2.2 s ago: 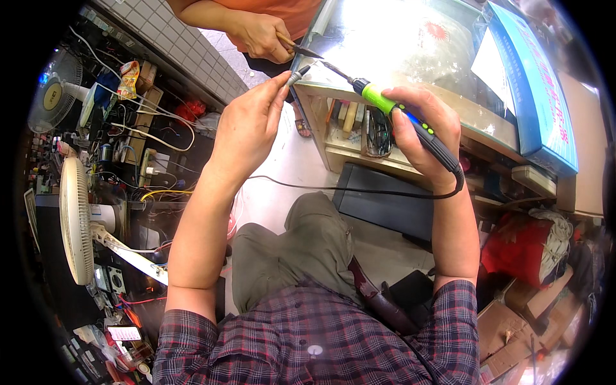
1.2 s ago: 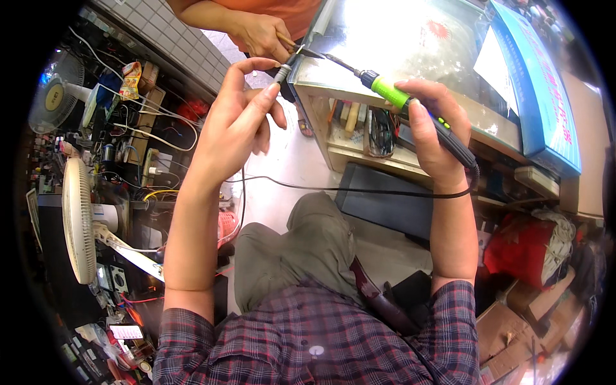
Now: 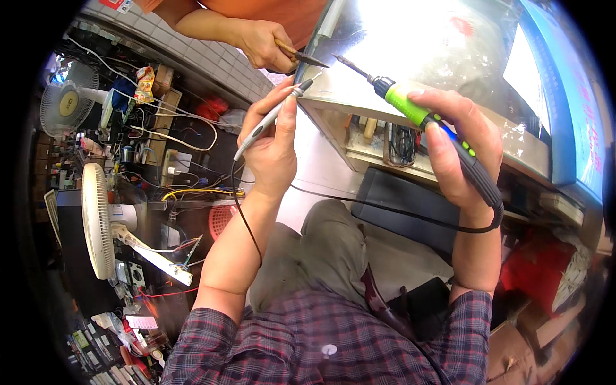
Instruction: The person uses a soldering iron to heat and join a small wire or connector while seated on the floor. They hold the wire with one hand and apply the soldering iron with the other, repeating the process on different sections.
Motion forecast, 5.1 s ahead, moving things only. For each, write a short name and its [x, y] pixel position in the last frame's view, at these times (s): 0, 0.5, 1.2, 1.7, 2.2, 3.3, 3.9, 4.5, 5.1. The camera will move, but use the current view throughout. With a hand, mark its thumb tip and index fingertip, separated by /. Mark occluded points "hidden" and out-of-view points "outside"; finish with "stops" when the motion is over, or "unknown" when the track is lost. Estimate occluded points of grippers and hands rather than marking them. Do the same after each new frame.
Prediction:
green and black soldering iron: [426, 119] [524, 149] [536, 225] [526, 225] hidden [505, 221] [502, 222] [501, 224] [498, 229]
gray pen-shaped probe: [270, 117] [376, 113] [363, 180] [358, 182] [358, 180] hidden [347, 179] [343, 183] [342, 184]
left hand: [290, 103]/[287, 88] [392, 99]/[387, 85] [396, 157]/[388, 135] [390, 159]/[382, 137] [387, 159]/[381, 140] unknown
right hand: [429, 132]/[418, 97] [519, 156]/[526, 132] [529, 230]/[540, 209] [519, 232]/[528, 210] unknown

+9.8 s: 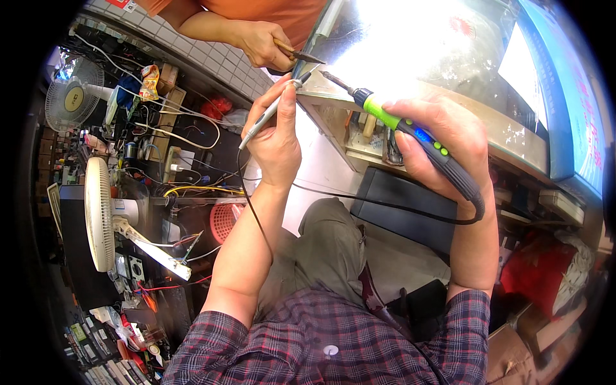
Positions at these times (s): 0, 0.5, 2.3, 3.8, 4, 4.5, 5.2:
green and black soldering iron: [404, 125] [404, 120] [396, 115] [396, 119] [396, 119] [395, 117] [394, 107]
gray pen-shaped probe: [271, 110] hidden hidden [267, 109] [267, 109] [259, 107] [247, 104]
right hand: [406, 135]/[392, 104] [405, 131]/[393, 100] [396, 129]/[383, 95] [397, 131]/[383, 97] [397, 132]/[384, 98] [399, 127]/[382, 96] [398, 116]/[378, 82]

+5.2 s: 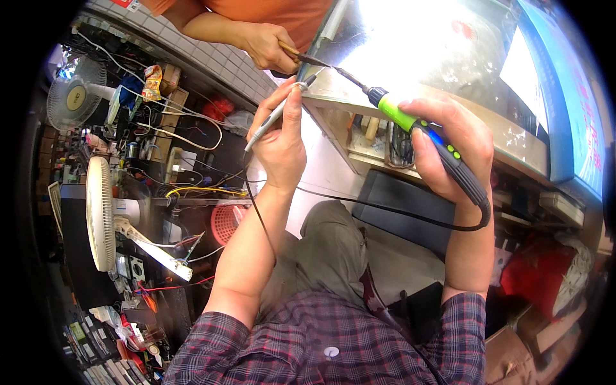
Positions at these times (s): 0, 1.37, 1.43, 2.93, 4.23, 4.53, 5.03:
green and black soldering iron: [419, 126] [272, 79] [264, 78] [133, 329] [135, 318] [122, 323] [92, 308]
gray pen-shaped probe: [276, 113] [176, 115] [175, 115] [134, 332] [136, 321] [120, 319] [94, 282]
left hand: [293, 95]/[294, 85] [186, 95]/[190, 81] [187, 96]/[187, 81] [136, 332]/[133, 334] [137, 323]/[137, 320] [119, 321]/[122, 321] [92, 283]/[96, 283]
right hand: [420, 133]/[407, 104] [278, 90]/[265, 52] [267, 89]/[258, 54] [133, 332]/[134, 328] [133, 319]/[135, 315] [123, 325]/[122, 321] [94, 309]/[89, 304]

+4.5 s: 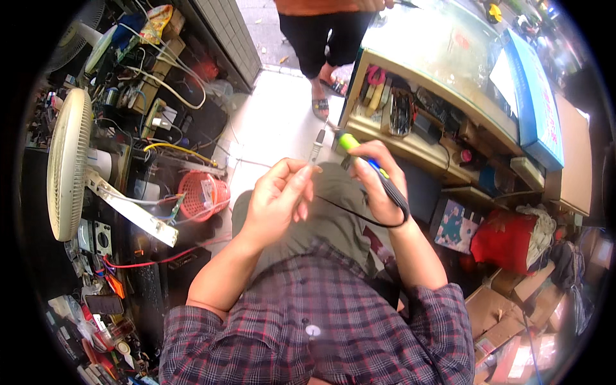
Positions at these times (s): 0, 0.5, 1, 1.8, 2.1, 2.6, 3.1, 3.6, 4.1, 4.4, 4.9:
green and black soldering iron: [360, 154] [520, 33] [493, 17] [507, 29] [507, 30] [507, 31] [501, 31] stops
gray pen-shaped probe: [313, 159] [460, 6] [459, 4] [475, 15] [478, 18] [476, 18] [474, 16] stops
left hand: [308, 170]/[317, 171] [463, 4]/[460, 11] [463, 4]/[457, 6] [477, 15]/[472, 15] [480, 19]/[476, 18] [478, 19]/[474, 17] [475, 17]/[471, 16] stops
right hand: [359, 164]/[352, 153] [518, 35]/[517, 28] [492, 16]/[490, 14] [506, 28]/[503, 25] unknown

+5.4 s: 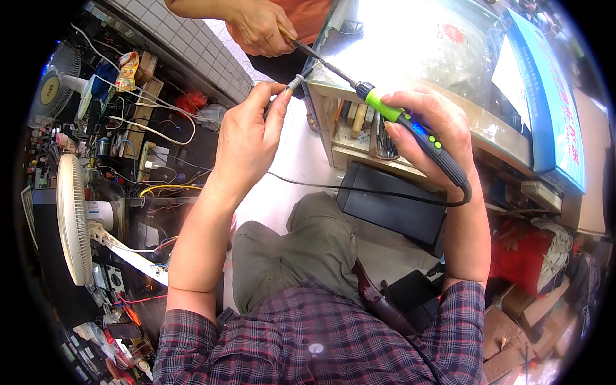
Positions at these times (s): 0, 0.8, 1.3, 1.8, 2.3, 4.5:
gray pen-shaped probe: [284, 91] [280, 92] [282, 93] [275, 92] stops

